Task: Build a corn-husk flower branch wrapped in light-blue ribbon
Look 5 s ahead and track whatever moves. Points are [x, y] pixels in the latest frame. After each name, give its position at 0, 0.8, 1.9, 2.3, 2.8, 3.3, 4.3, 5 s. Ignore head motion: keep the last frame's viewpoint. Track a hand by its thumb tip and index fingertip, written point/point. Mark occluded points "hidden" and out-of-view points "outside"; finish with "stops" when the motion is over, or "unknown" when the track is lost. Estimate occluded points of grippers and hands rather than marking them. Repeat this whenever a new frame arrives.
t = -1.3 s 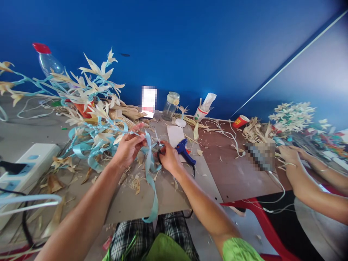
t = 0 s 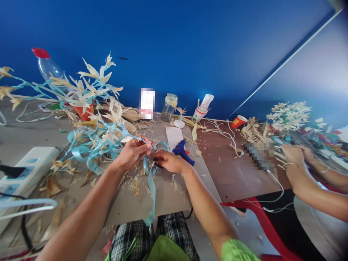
blue hot glue gun: [182, 152] [182, 152] [182, 152] [181, 154] [179, 150] [180, 149] [197, 139] [177, 158]
left hand: [152, 147]/[148, 144] [155, 146]/[152, 143] [144, 137]/[144, 136] [146, 139]/[146, 138] [146, 139]/[145, 139] stops
right hand: [155, 162]/[144, 160] [160, 146]/[159, 153] [169, 142]/[163, 144] [177, 146]/[178, 144] [180, 157]/[182, 146] [183, 155]/[184, 152] [195, 139]/[189, 136] [172, 165]/[173, 168]

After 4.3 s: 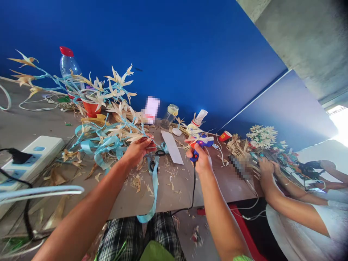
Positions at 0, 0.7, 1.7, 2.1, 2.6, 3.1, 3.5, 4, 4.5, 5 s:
blue hot glue gun: [198, 144] [181, 158] [181, 157] [182, 151] [177, 146] stops
corn-husk flower branch with blue-wrapped stem: [131, 125] [133, 125] [133, 125] [134, 125] [136, 125] [138, 126] [137, 123] [139, 123] [139, 122] [163, 128]
left hand: [153, 139]/[152, 138] [153, 138]/[152, 138] [153, 139]/[152, 138] [153, 138]/[153, 138] [153, 139]/[154, 138] [155, 140]/[155, 139] [156, 140]/[155, 141] [156, 140]/[155, 141] [155, 139]/[150, 142] [161, 150]/[158, 156]
right hand: [196, 144]/[190, 141] [175, 164]/[175, 168] [175, 163]/[176, 166] [177, 156]/[179, 151] [171, 145]/[167, 151] [161, 148]/[161, 152] [157, 162]/[159, 154] [158, 149]/[158, 156] [165, 153]/[164, 145] [160, 148]/[157, 144]

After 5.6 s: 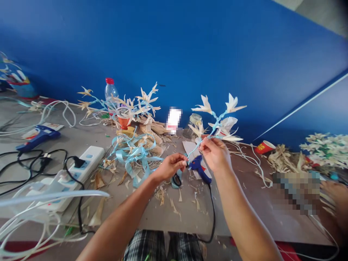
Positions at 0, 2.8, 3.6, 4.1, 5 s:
corn-husk flower branch with blue-wrapped stem: [213, 129] [100, 108] stops
right hand: [204, 139]/[203, 139] [172, 155]/[169, 155] [184, 160]/[183, 160] [187, 161]/[188, 163] [195, 153]/[192, 159]

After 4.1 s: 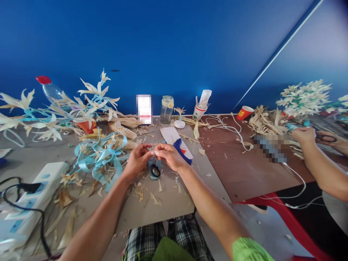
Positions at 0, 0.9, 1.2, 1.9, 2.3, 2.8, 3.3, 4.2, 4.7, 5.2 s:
long tangled light-blue ribbon: [101, 156] [101, 156] [101, 156] [101, 156] [101, 156] [101, 156] [101, 156] [101, 156] [99, 160] [104, 163]
left hand: [154, 152]/[151, 147] [145, 146]/[144, 145] [151, 150]/[150, 147] [142, 148]/[145, 146] [149, 149]/[150, 146] [153, 150]/[152, 151] [130, 140]/[133, 147] [136, 143]/[137, 146] [130, 143]/[126, 139] [143, 147]/[145, 142]
right hand: [156, 153]/[157, 155] [162, 142]/[162, 148] [154, 149]/[152, 149] [172, 138]/[170, 136] [159, 144]/[162, 149] [154, 149]/[154, 149] [168, 141]/[166, 141] [160, 145]/[165, 150] stops

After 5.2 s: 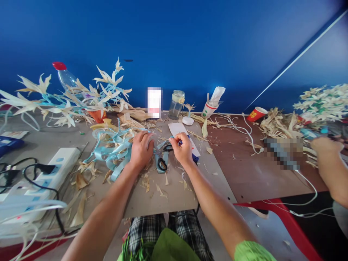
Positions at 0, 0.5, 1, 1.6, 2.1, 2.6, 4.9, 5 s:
long tangled light-blue ribbon: [113, 152] [121, 153] [123, 155] [123, 154] [121, 157] [121, 153] [111, 158] [109, 158]
left hand: [152, 140]/[154, 135] [169, 156]/[178, 151] [171, 157]/[175, 154] [160, 144]/[160, 145] [164, 142]/[163, 138] [150, 132]/[150, 137] [144, 136]/[137, 123] [142, 135]/[141, 124]
right hand: [171, 138]/[176, 144] [171, 137]/[167, 137] [190, 127]/[187, 130] [217, 123]/[206, 126] [168, 139]/[167, 143] [157, 151]/[162, 159] [170, 130]/[169, 123] [169, 131]/[169, 124]

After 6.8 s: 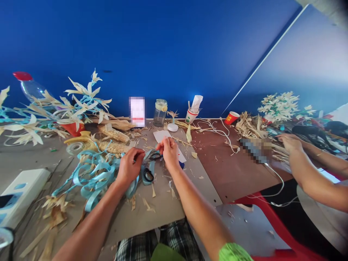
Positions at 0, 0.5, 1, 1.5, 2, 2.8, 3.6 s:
left hand: [144, 154]/[145, 156] [145, 155]/[147, 157] [140, 152]/[141, 146] [141, 152]/[140, 145] [147, 157]/[146, 156] [148, 157]/[148, 151] [148, 157]/[150, 154]
right hand: [165, 136]/[161, 146] [149, 145]/[151, 149] [156, 144]/[153, 142] [154, 143]/[151, 141] [149, 145]/[148, 149] [149, 147]/[147, 151] [151, 147]/[152, 152]

